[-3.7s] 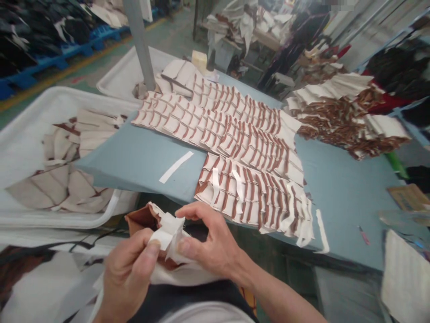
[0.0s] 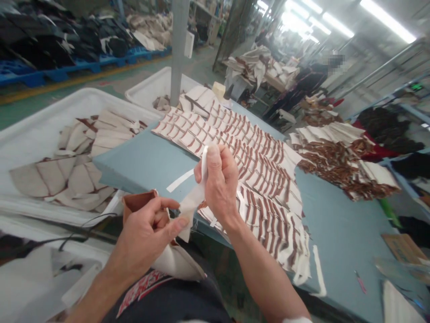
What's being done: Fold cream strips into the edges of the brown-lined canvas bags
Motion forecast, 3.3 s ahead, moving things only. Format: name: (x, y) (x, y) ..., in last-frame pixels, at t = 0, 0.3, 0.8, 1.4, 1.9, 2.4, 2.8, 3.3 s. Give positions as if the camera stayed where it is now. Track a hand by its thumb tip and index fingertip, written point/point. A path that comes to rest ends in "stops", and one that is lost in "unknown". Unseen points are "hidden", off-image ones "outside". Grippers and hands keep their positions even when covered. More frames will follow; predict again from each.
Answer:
brown-lined cream canvas bag: (161, 242) (170, 243) (191, 241) (182, 260) (177, 255) (172, 248) (170, 226) hidden
long cream fabric strip: (193, 199) (194, 198) (196, 197) (203, 204) (202, 202) (239, 165) (222, 189) (165, 157)
left hand: (189, 219)/(179, 215) (198, 214)/(191, 220) (188, 218)/(182, 234) (186, 256)/(166, 283) (183, 252)/(162, 279) (170, 226)/(159, 248) (171, 185)/(166, 194) unknown
right hand: (212, 138)/(206, 161) (210, 151)/(205, 172) (224, 151)/(219, 172) (238, 140)/(237, 153) (237, 138)/(230, 145) (247, 135)/(243, 143) (236, 155)/(239, 172) (231, 160)/(232, 178)

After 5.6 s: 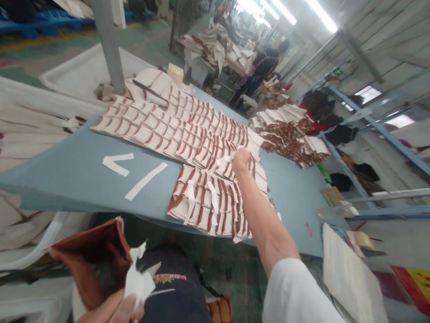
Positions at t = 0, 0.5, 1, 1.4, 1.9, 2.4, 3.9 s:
brown-lined cream canvas bag: hidden hidden hidden (135, 246) (108, 258) hidden (98, 265)
crumpled cream fabric strip: (226, 161) (232, 174) (238, 190) (233, 192) stops
frayed cream fabric strip: hidden hidden hidden (154, 243) (139, 223) (123, 232) (132, 253)

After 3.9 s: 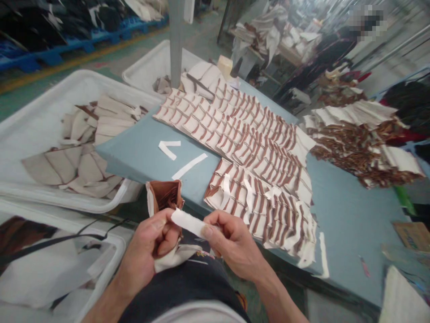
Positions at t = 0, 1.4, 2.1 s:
brown-lined cream canvas bag: (166, 224) (160, 229) (158, 236)
left hand: (174, 212)/(173, 237) (163, 214)/(175, 231) (109, 185)/(120, 221)
right hand: (199, 226)/(203, 238) (187, 205)/(181, 216) (183, 212)/(175, 220)

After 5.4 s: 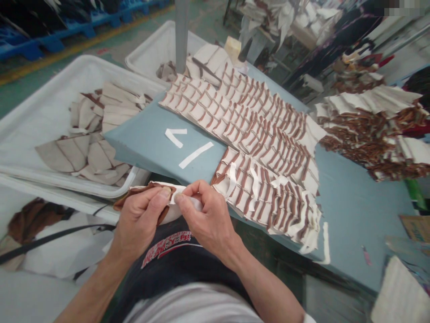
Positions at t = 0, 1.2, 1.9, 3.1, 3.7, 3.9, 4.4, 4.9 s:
brown-lined cream canvas bag: (160, 199) (163, 191) (161, 188) (159, 208) (170, 213) (172, 216) (176, 216) (177, 220)
frayed cream fabric strip: (178, 196) (175, 192) (175, 196) (163, 233) (169, 231) (171, 232) (176, 238) (175, 241)
left hand: (163, 189)/(156, 216) (170, 187)/(171, 202) (169, 197)/(170, 207) (148, 189)/(140, 210) (165, 212)/(165, 224) (168, 213)/(166, 223) (175, 211)/(171, 225) (176, 220)/(165, 232)
right hand: (177, 195)/(182, 202) (173, 187)/(179, 195) (168, 191)/(180, 196) (177, 240)/(182, 249) (171, 206)/(168, 201) (174, 207)/(172, 208) (183, 203)/(187, 212) (186, 212)/(184, 217)

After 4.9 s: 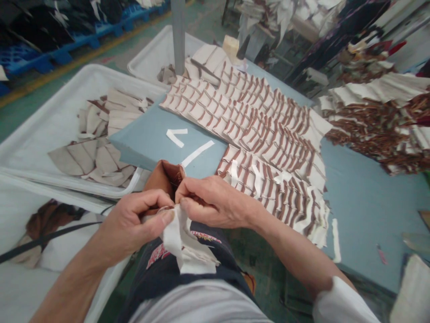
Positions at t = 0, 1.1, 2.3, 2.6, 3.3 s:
brown-lined cream canvas bag: (175, 214) (182, 227) (190, 232) (191, 227) (198, 222)
frayed cream fabric strip: (173, 233) (192, 251) (208, 262) (207, 258) (208, 247)
left hand: (174, 213)/(164, 226) (185, 226)/(182, 240) (187, 243)/(196, 231) (193, 222)/(178, 251) (192, 225)/(185, 245)
right hand: (183, 205)/(181, 210) (191, 231)/(200, 231) (203, 241)/(207, 241) (212, 225)/(205, 238) (207, 223)/(220, 230)

